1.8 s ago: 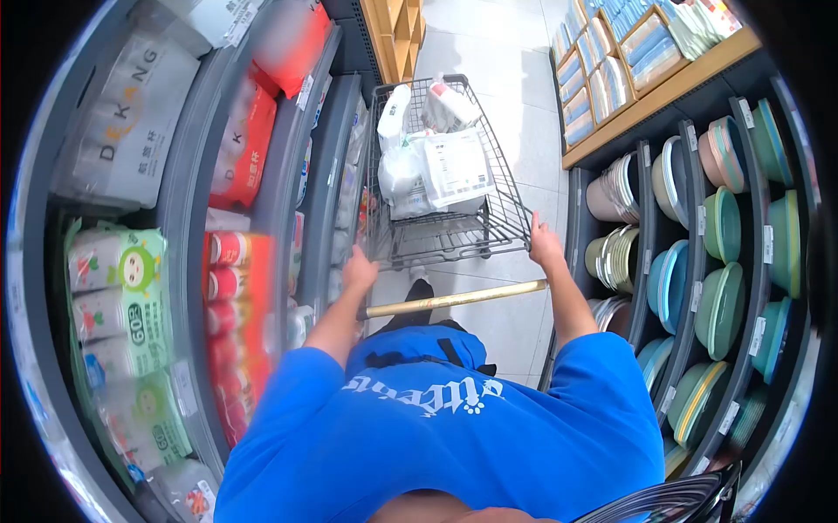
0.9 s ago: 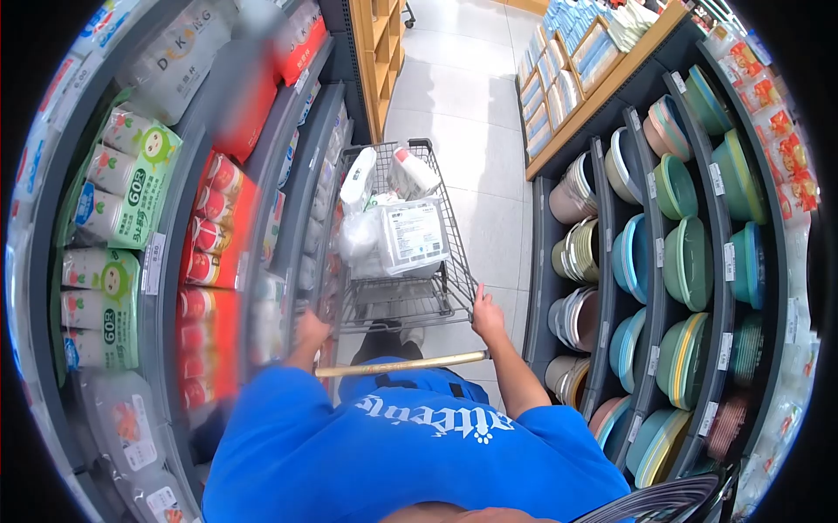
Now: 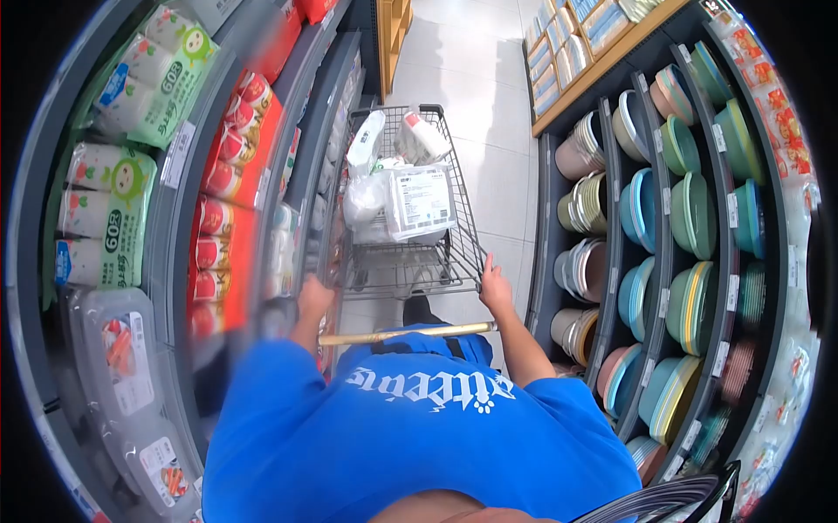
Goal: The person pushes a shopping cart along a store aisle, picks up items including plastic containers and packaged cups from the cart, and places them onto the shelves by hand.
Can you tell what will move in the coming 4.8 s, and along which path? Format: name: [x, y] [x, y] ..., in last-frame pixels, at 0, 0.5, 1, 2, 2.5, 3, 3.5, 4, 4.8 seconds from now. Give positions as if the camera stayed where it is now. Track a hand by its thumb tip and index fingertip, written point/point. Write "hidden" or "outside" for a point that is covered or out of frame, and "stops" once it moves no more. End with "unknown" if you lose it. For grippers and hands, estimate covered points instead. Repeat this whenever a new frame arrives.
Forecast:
wire shopping cart: [406, 218] [393, 249] [382, 259] [381, 294] [381, 317] [386, 347] [390, 369] [402, 384] [399, 400]
left hand: [331, 290]/[315, 282] [322, 319]/[306, 310] [314, 323]/[297, 311] [312, 355]/[295, 345] [319, 378]/[301, 368] [328, 406]/[313, 396] [331, 421]/[315, 410] [347, 439]/[331, 430] [342, 449]/[328, 440]
right hand: [488, 289]/[494, 254] [477, 316]/[481, 281] [470, 321]/[474, 289] [463, 355]/[469, 323] [467, 370]/[473, 340] [473, 390]/[476, 363] [472, 406]/[477, 382] [482, 421]/[487, 398] [475, 439]/[481, 417]

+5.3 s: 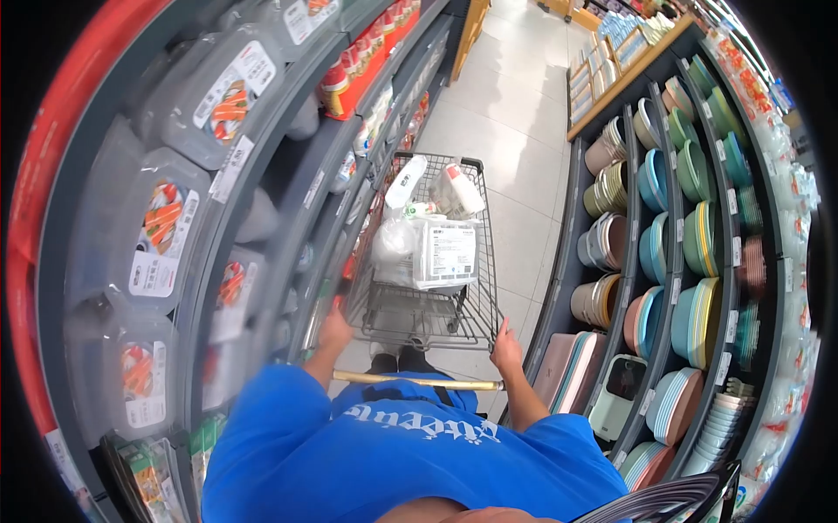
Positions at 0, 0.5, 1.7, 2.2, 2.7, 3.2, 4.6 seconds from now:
wire shopping cart: [427, 267] [415, 272] [414, 259] [424, 238] [438, 212] [443, 203] [452, 200]
bagged stack of round clear plastic bowls: [394, 242] [394, 242] [394, 242] [394, 242] [394, 242] [394, 242] [443, 197]
left hand: [346, 328]/[333, 313] [328, 331]/[317, 318] [321, 318]/[313, 307] [333, 289]/[325, 278] [357, 250]/[345, 239] [368, 241]/[355, 228] [389, 225]/[374, 221]
right hand: [499, 352]/[510, 318] [479, 360]/[491, 328] [476, 355]/[490, 318] [488, 321]/[499, 289] [508, 281]/[516, 250] [474, 217]/[477, 210] [490, 177]/[470, 174]

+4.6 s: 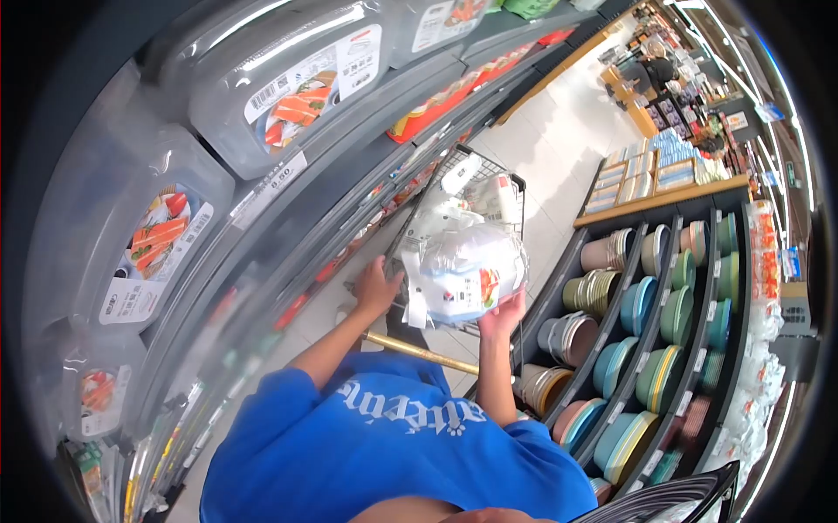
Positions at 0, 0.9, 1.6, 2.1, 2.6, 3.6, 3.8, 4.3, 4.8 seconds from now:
bagged stack of round clear plastic bowls: [465, 271] [414, 281] [359, 256] [340, 246] hidden hidden hidden hidden hidden
left hand: [400, 275]/[385, 261] [398, 285]/[408, 274] [349, 261]/[330, 249] [318, 253]/[321, 254] [318, 241]/[314, 240] unknown
right hand: [523, 285]/[508, 275] [463, 276]/[452, 267] [386, 249]/[371, 254] [354, 218]/[344, 222] [332, 245]/[328, 245] [461, 354]/[472, 334] [459, 380]/[469, 357] [451, 366]/[457, 358] [449, 361]/[452, 355]

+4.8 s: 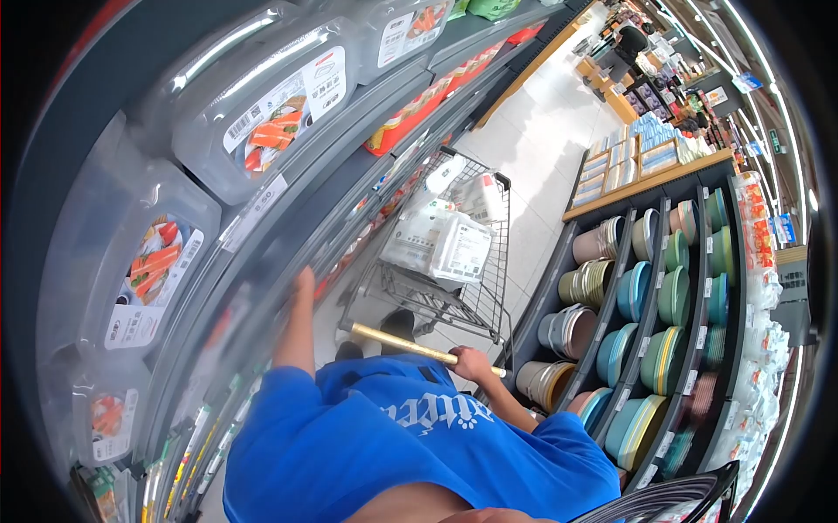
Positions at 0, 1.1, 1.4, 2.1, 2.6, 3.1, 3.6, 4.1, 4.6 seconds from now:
wire shopping cart: [445, 251] [447, 243] [449, 239] [461, 227] [460, 220] [458, 221] [463, 219] stops
right hand: [447, 365]/[450, 358] [455, 349]/[458, 345] [457, 343]/[459, 339] [469, 317]/[473, 306] [507, 300]/[529, 281] [511, 298]/[521, 286] [521, 289]/[526, 278] stops

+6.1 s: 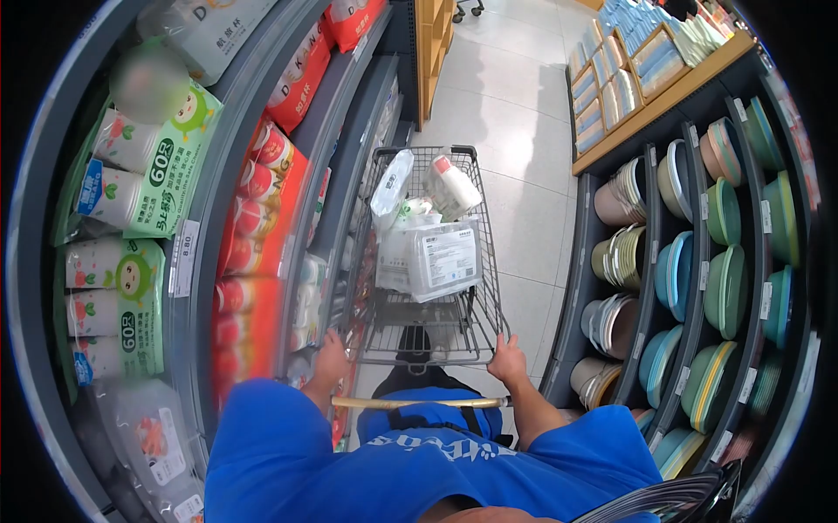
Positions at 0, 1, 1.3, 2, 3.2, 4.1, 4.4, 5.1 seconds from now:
wire shopping cart: [424, 267] [430, 236] [431, 229] [434, 216] [447, 175] [458, 129] [451, 128] [447, 138]
white DEKANG pack of clear cups: [395, 260] [395, 260] [395, 260] [395, 260] [395, 260] [395, 260] [395, 260] [429, 148]
pack of rectangular plastic containers with white label: [445, 260] [445, 260] [445, 260] [445, 260] [445, 260] [445, 260] [445, 260] [481, 177]
left hand: [347, 360]/[327, 330] [347, 334]/[333, 302] [348, 328]/[335, 296] [352, 312]/[340, 281] [371, 263]/[356, 230] [381, 204]/[369, 174] [378, 199]/[364, 172] [372, 204]/[357, 174]
right hand: [498, 361]/[503, 336] [505, 333]/[511, 309] [507, 328]/[512, 304] [512, 312]/[517, 288] [531, 254]/[531, 237] [536, 200]/[535, 184] [499, 155]/[505, 136] [438, 162]/[451, 167]

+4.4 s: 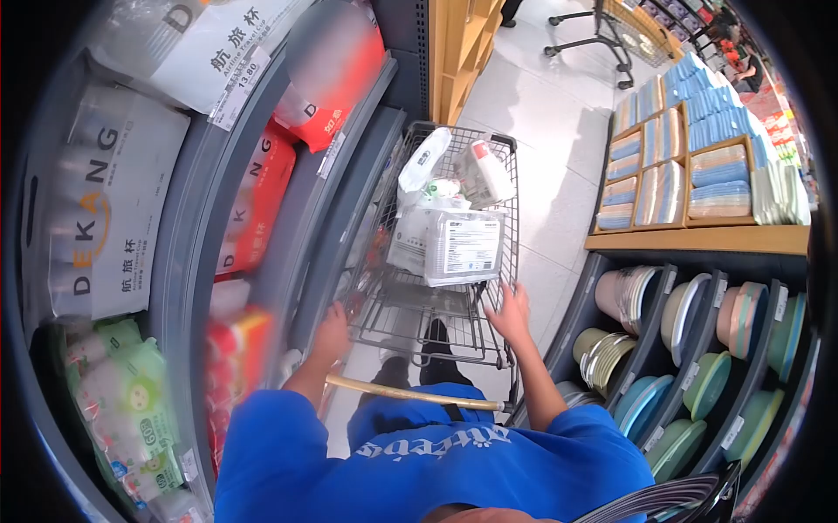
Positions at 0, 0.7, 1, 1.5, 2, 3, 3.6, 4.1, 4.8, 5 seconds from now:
wire shopping cart: [441, 255] [439, 248] [436, 254] [432, 288] outside stops
white DEKANG pack of clear cups: [411, 241] [422, 236] [422, 237] [411, 256] [310, 333] [360, 383] [372, 374] [327, 397] [81, 268] [83, 273]
pack of rectangular plastic containers with white label: [466, 246] [476, 263] [454, 271] stops
left hand: [346, 336]/[334, 302] [340, 340]/[328, 298] [341, 336]/[329, 299] [346, 335]/[332, 296] [320, 379]/[306, 338] [288, 410]/[308, 363] [310, 392]/[313, 355] [294, 426]/[242, 390] [127, 331]/[86, 333] [125, 332]/[83, 335]
right hand: [485, 309]/[501, 282] [427, 261]/[442, 262] [421, 257]/[436, 249] [406, 285]/[431, 270] [315, 399]/[318, 381] [448, 445]/[468, 390] [449, 448]/[474, 395] [457, 417]/[485, 378] [445, 395]/[464, 365] [432, 395]/[451, 365]

